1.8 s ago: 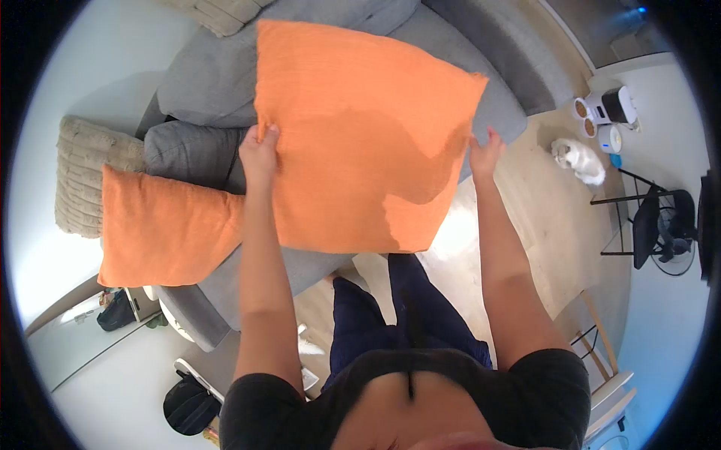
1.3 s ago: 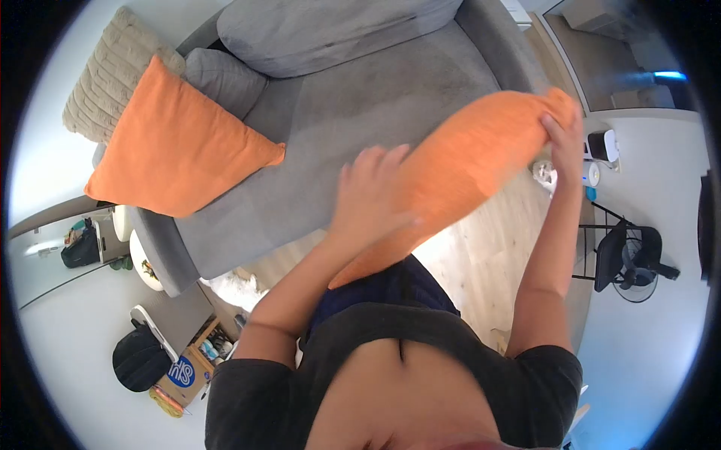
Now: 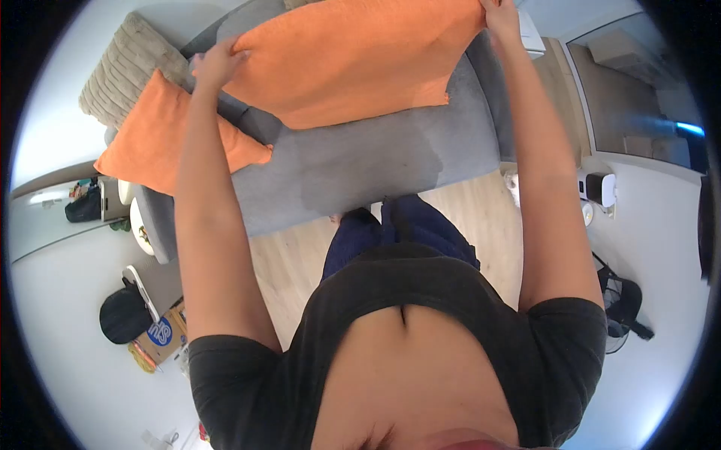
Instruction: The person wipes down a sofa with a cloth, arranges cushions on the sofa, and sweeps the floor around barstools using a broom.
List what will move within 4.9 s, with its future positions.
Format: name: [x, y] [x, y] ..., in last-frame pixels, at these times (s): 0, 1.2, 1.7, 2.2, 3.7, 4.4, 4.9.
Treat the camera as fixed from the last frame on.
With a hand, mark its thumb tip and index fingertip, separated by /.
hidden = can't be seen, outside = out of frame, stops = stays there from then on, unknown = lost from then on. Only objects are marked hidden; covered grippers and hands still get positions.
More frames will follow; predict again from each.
orange cushion: [355, 58] [366, 12] [348, 23] [340, 23] outside [360, 11] [360, 11]
beige ribbed furry cushion: [304, 3] [304, 3] [304, 3] [304, 3] outside hidden hidden
left hand: [246, 53]/[242, 37] [250, 14]/outside [230, 28]/[224, 14] [230, 43]/[216, 36] [224, 3]/[206, 0] unknown

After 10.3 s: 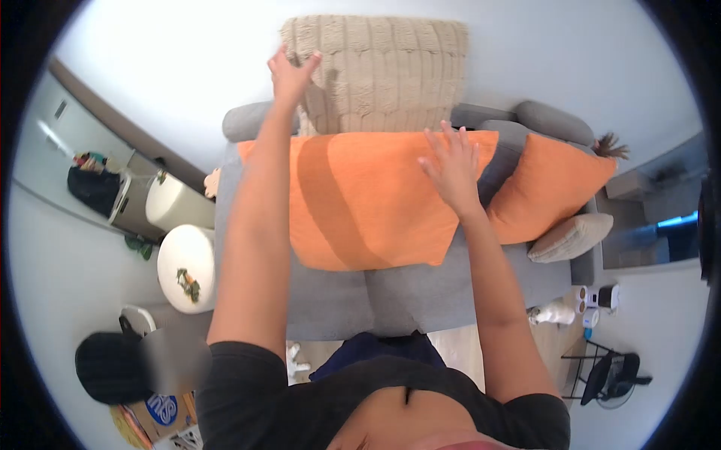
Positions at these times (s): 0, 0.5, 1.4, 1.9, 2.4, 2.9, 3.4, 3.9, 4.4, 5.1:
beige ribbed furry cushion: [377, 77] [385, 74] [486, 169] [454, 365] [421, 392] [360, 417] [340, 395] [366, 341] [329, 309] [297, 282]
left hand: [320, 55]/[282, 47] [331, 11]/[321, 12] [211, 327]/[211, 253] [432, 416]/[441, 402] outside outside [279, 426]/[263, 404] [296, 366]/[302, 347] [244, 339]/[263, 325] [290, 306]/[296, 302]
right hand: [428, 158]/[436, 133] [497, 252]/[501, 244] [647, 299]/[655, 271] [515, 407]/[514, 412] [503, 417]/[518, 397] [450, 448]/[449, 429] [334, 444]/[358, 434] [425, 377]/[462, 341] [399, 339]/[409, 308] [280, 292]/[277, 274]

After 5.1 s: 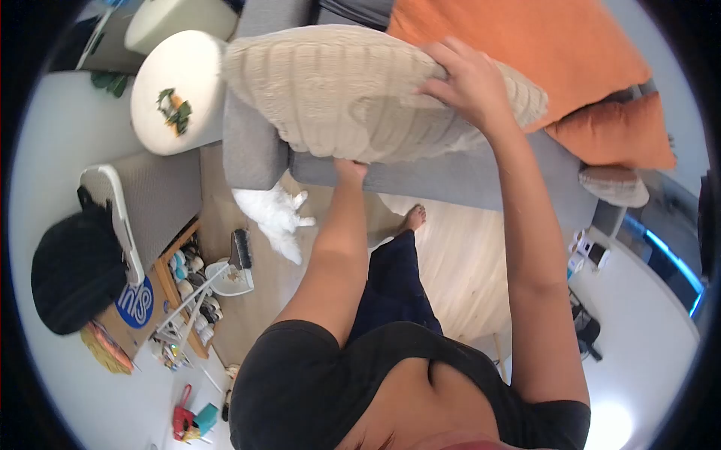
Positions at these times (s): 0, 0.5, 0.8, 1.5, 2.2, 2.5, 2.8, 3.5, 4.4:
orange cushion: [530, 47] [530, 47] [530, 47] [530, 47] [530, 47] [530, 47] [530, 47] [562, 45] [559, 24]
beige ribbed furry cushion: [372, 96] [366, 93] [367, 85] [401, 83] stops
left hand: [342, 133]/[349, 129] [344, 125]/[368, 113] [342, 127]/[368, 117] [385, 151]/[389, 158] [483, 300]/[496, 292] [497, 296]/[507, 291] [545, 290]/[553, 281] unknown
right hand: [418, 87]/[423, 53] [396, 76]/[389, 56] [407, 73]/[400, 42] [487, 128]/[502, 102] [507, 297]/[506, 279] [471, 335]/[473, 332] [501, 335]/[500, 328] [619, 103]/[629, 84] [640, 59]/[636, 44]

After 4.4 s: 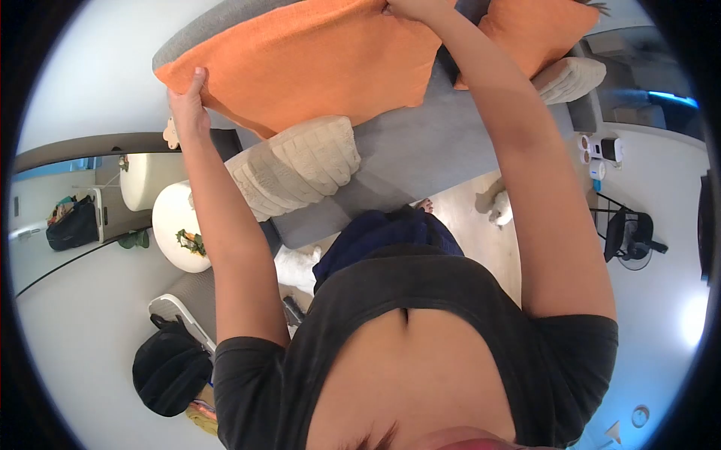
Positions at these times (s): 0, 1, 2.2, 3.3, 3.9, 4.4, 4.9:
orange cushion: [539, 34] [539, 34] [539, 34] [575, 41] [573, 41] [564, 39] [556, 38]
orange cushion: [310, 67] [402, 13] stops
left hand: [198, 66]/[183, 61] [398, 139]/[398, 141] [489, 71]/[480, 67] [539, 7]/outside [555, 15]/outside unknown
right hand: outside [436, 82]/[428, 91] [509, 74]/[504, 73] [583, 19]/[583, 10] [588, 15]/[582, 6] unknown

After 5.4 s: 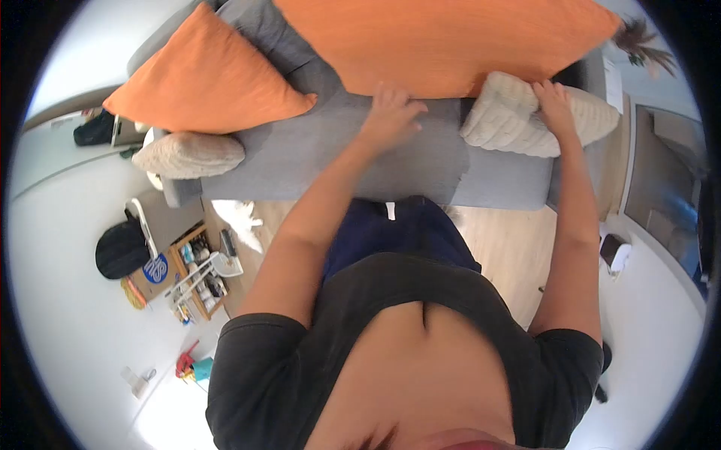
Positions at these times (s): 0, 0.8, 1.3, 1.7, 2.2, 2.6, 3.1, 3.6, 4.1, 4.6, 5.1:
white barstool with wooden legs: [454, 429] [454, 429] [454, 429] [454, 429] [454, 429] [454, 429] [454, 429] [454, 429] [450, 431] [438, 439] [441, 443]
white barstool with wooden legs: hidden hidden [367, 427] [367, 427] [367, 427] [367, 427] [367, 427] [367, 427] [370, 435] [373, 443] outside
left hand: [416, 121]/[419, 106] [380, 156]/[381, 148] [355, 191]/[355, 185] [375, 226]/[380, 222] [356, 344]/[358, 339] [360, 366]/[361, 361] [396, 407]/[396, 402] [432, 439]/[435, 431] [449, 431]/[450, 427] [433, 434]/[434, 432] [422, 433]/[425, 429]
right hand: [539, 109]/[531, 84] [507, 153]/[507, 146] [407, 276]/[412, 275] [369, 320]/[372, 320] [298, 348]/[298, 343] [258, 334]/[260, 334] [347, 386]/[347, 383] [377, 438]/[379, 443] [382, 437]/[384, 439] [382, 437]/[385, 439] [400, 443]/[401, 443]

